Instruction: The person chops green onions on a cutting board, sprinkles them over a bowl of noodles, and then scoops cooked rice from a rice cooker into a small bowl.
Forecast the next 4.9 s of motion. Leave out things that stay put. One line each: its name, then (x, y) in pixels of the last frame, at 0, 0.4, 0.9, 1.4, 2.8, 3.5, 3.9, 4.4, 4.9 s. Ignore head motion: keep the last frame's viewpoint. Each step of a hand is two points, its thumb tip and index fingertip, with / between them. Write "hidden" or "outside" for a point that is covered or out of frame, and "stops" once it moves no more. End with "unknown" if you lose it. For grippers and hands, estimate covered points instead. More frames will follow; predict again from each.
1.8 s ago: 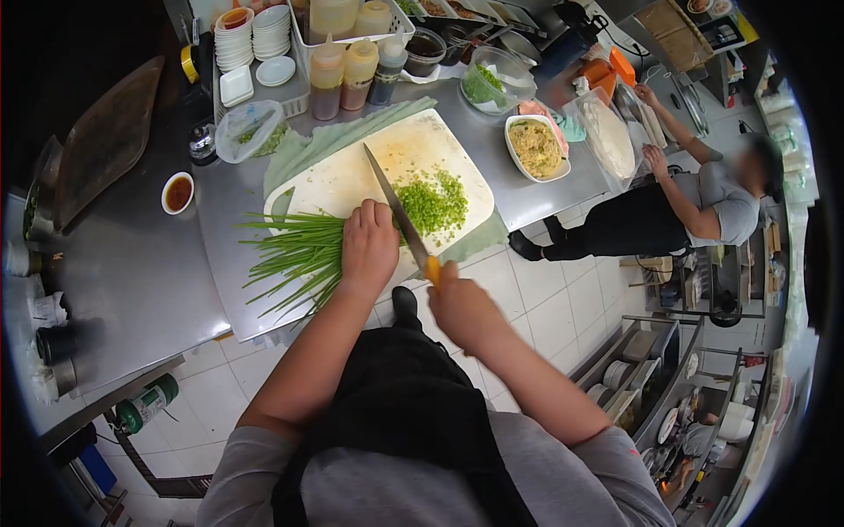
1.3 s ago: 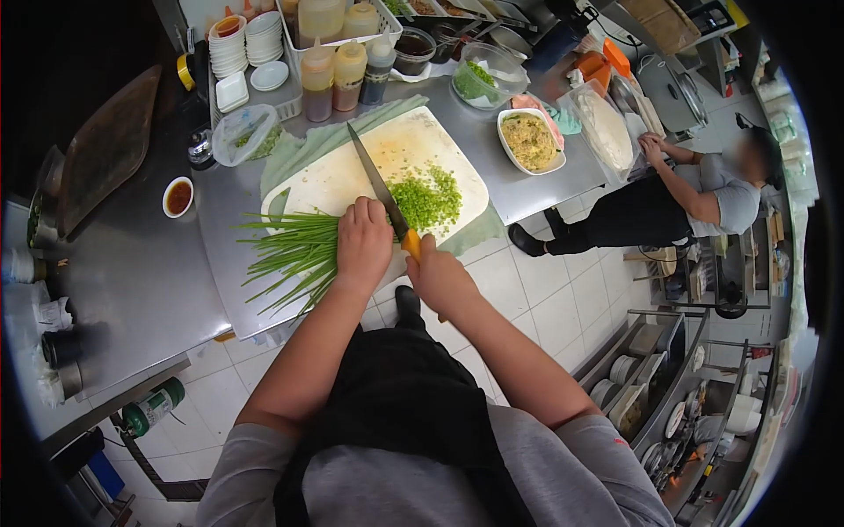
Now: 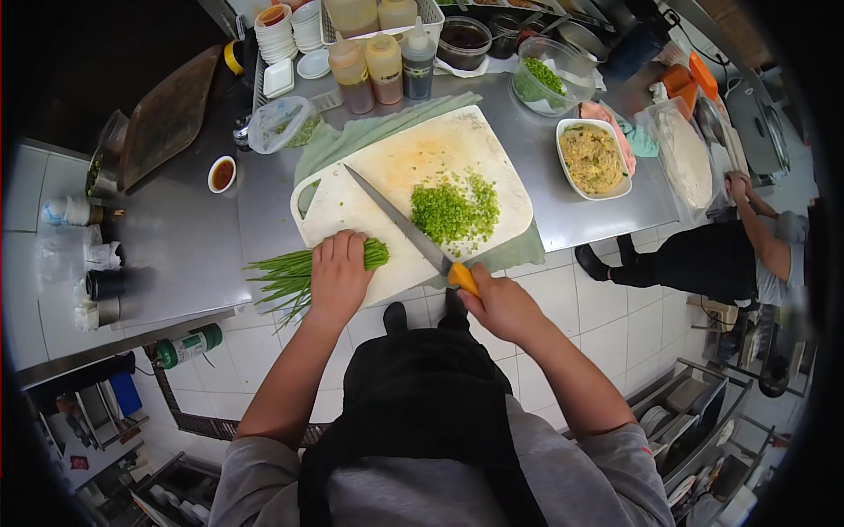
chef's knife with yellow handle: (429, 248) (439, 217) (424, 220) (423, 219) (431, 218) (434, 229) (434, 228) (430, 224) (422, 224)
bunch of green onions: (320, 267) (345, 248) (339, 252) (338, 252) (344, 251) (340, 252) stops
left hand: (373, 258)/(364, 233) (407, 228)/(388, 203) (394, 214)/(387, 200) (394, 217)/(386, 210) (398, 217)/(391, 214) (397, 219)/(390, 217) (408, 226)/(391, 214) (408, 244)/(391, 205) (405, 225)/(386, 204)
right hand: (462, 291)/(475, 274) (479, 262)/(493, 245) (454, 274)/(471, 264) (457, 268)/(475, 258) (460, 263)/(478, 253) (459, 274)/(477, 263) (468, 274)/(486, 262) (463, 274)/(481, 263) (448, 281)/(468, 274)

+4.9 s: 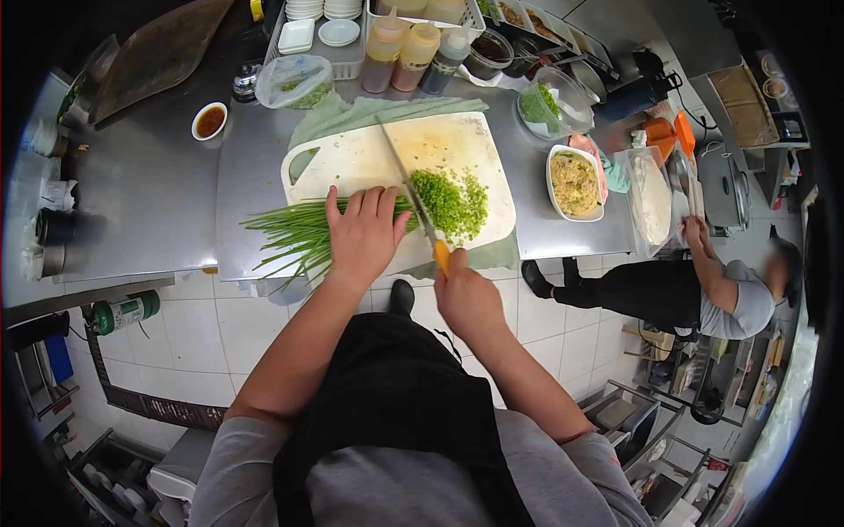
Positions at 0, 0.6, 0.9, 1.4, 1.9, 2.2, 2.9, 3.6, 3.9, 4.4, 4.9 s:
chef's knife with yellow handle: (421, 212) (421, 226) (425, 223) (408, 205) (416, 225) (415, 225) (404, 216) (398, 206) (397, 205) (398, 203) (419, 210)
left hand: (406, 210)/(391, 186) (394, 209)/(390, 202) (392, 209)/(389, 202) (392, 212)/(387, 206) (390, 211)/(386, 202) (388, 212)/(384, 202) (388, 215)/(386, 202) (386, 213)/(385, 204) (387, 213)/(385, 203) (389, 212)/(388, 201) (411, 239)/(389, 172)
right hand: (438, 271)/(457, 267) (448, 285)/(465, 276) (458, 285)/(476, 274) (434, 259)/(450, 251) (443, 288)/(461, 278) (439, 285)/(459, 278) (421, 278)/(441, 268) (420, 264)/(436, 256) (420, 263)/(434, 257) (414, 256)/(432, 250) (436, 262)/(452, 254)

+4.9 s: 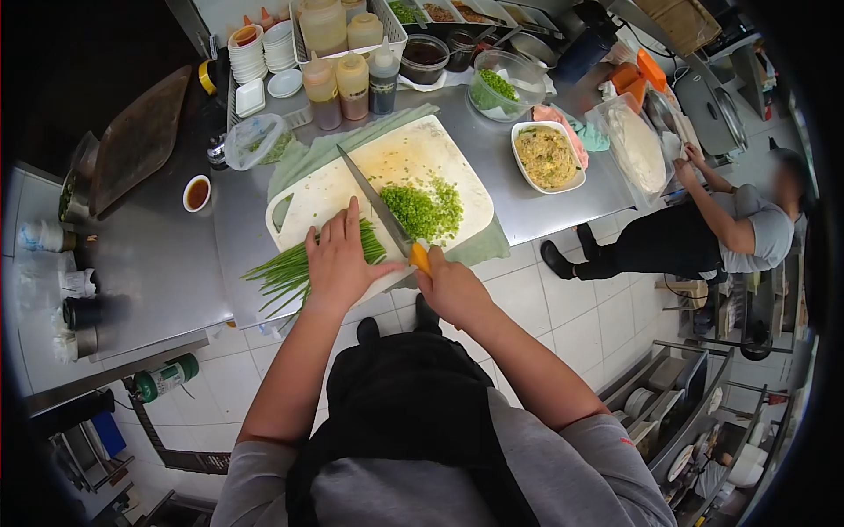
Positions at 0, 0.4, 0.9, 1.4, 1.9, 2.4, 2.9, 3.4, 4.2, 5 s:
chef's knife with yellow handle: (392, 225) (393, 226) (370, 201) (373, 200) (383, 227) (377, 224) (382, 227) (388, 234) (375, 231) (367, 218)
left hand: (390, 254)/(353, 199) (357, 250)/(348, 215) (356, 252)/(350, 224) (374, 252)/(346, 221) (369, 253)/(350, 219) (369, 227)/(356, 215) (360, 227)/(352, 225) stops
right hand: (419, 269)/(434, 258) (425, 273)/(440, 259) (392, 239)/(406, 229) (396, 239)/(414, 229) (412, 274)/(430, 262) (402, 274)/(418, 265) (409, 278)/(427, 269) (417, 280)/(436, 267) (398, 285)/(416, 274) (392, 263)/(410, 251)

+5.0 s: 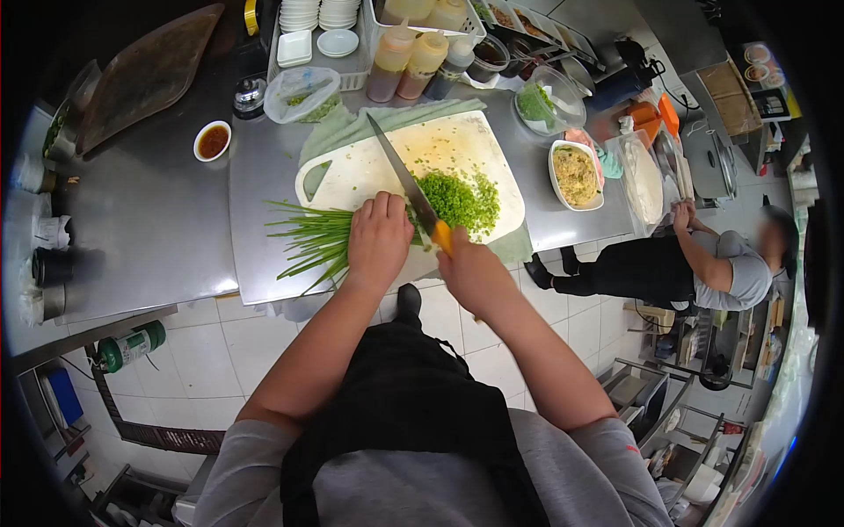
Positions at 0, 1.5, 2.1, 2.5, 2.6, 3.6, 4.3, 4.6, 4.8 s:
chef's knife with yellow handle: (419, 203) (410, 216) (426, 214) (420, 219) (414, 223) (449, 232) (430, 208) (426, 211) (418, 219)
left hand: (404, 217)/(399, 208) (399, 218)/(394, 206) (414, 231)/(396, 194) (393, 243)/(383, 211) (393, 241)/(383, 211) (400, 211)/(398, 208) stops
right hand: (440, 253)/(458, 243) (428, 274)/(446, 267) (444, 265)/(460, 259) (440, 272)/(454, 264) (436, 274)/(449, 267) (478, 282)/(493, 270) (454, 256)/(471, 245) (449, 260)/(466, 249) (437, 279)/(456, 267)

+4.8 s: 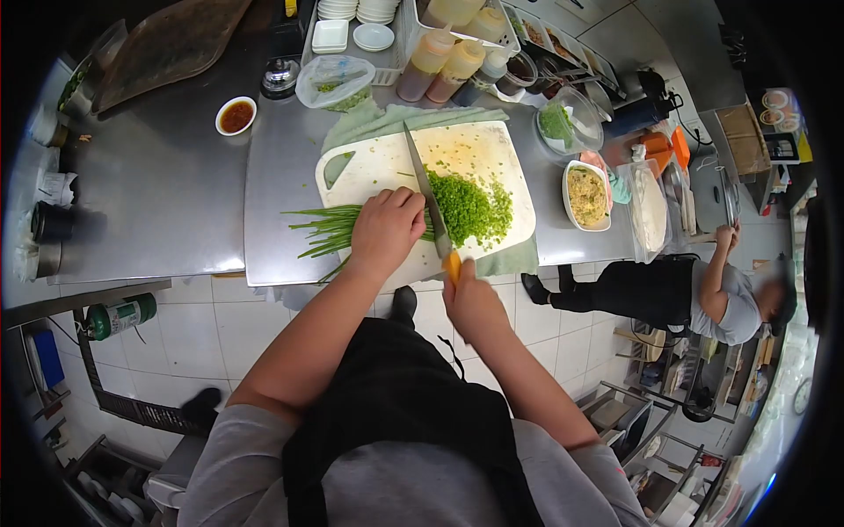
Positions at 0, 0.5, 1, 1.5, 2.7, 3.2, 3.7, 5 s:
chef's knife with yellow handle: (435, 220) (449, 224) (430, 208) (444, 226) (424, 199) (485, 210) (481, 221) (428, 212)
bunch of green onions: (360, 224) (360, 224) (364, 223) (362, 223) (360, 223) (380, 224) (380, 224) (371, 225)
left hand: (416, 212)/(417, 206) (418, 215)/(416, 209) (417, 214)/(415, 207) (415, 214)/(412, 204) (415, 214)/(416, 204) (406, 177)/(415, 162) (400, 182)/(396, 176) (423, 225)/(413, 191)
right hand: (448, 281)/(467, 272) (462, 272)/(479, 258) (440, 266)/(459, 261) (458, 279)/(476, 272) (435, 251)/(451, 246) (492, 257)/(502, 258) (494, 274)/(506, 273) (442, 270)/(458, 263)

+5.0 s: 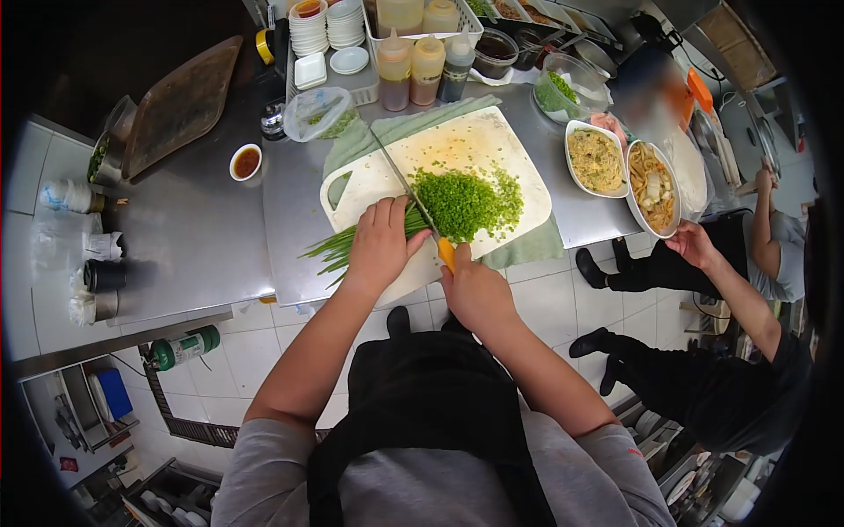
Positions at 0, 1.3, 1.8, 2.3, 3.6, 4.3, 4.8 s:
chef's knife with yellow handle: (423, 213) (430, 224) (419, 226) (418, 208) (408, 213) (409, 220) (403, 222)
bunch of green onions: (368, 236) (355, 241) (352, 242) (354, 241) (346, 241) stops
left hand: (422, 227)/(405, 196) (403, 226)/(399, 219) (403, 223)/(399, 217) (403, 224)/(400, 217) (395, 224)/(391, 217) stops
right hand: (446, 268)/(463, 258) (452, 269)/(471, 260) (444, 283)/(461, 272) (441, 251)/(459, 243) (426, 258)/(445, 250) (427, 266)/(448, 259) (419, 281)/(440, 274)

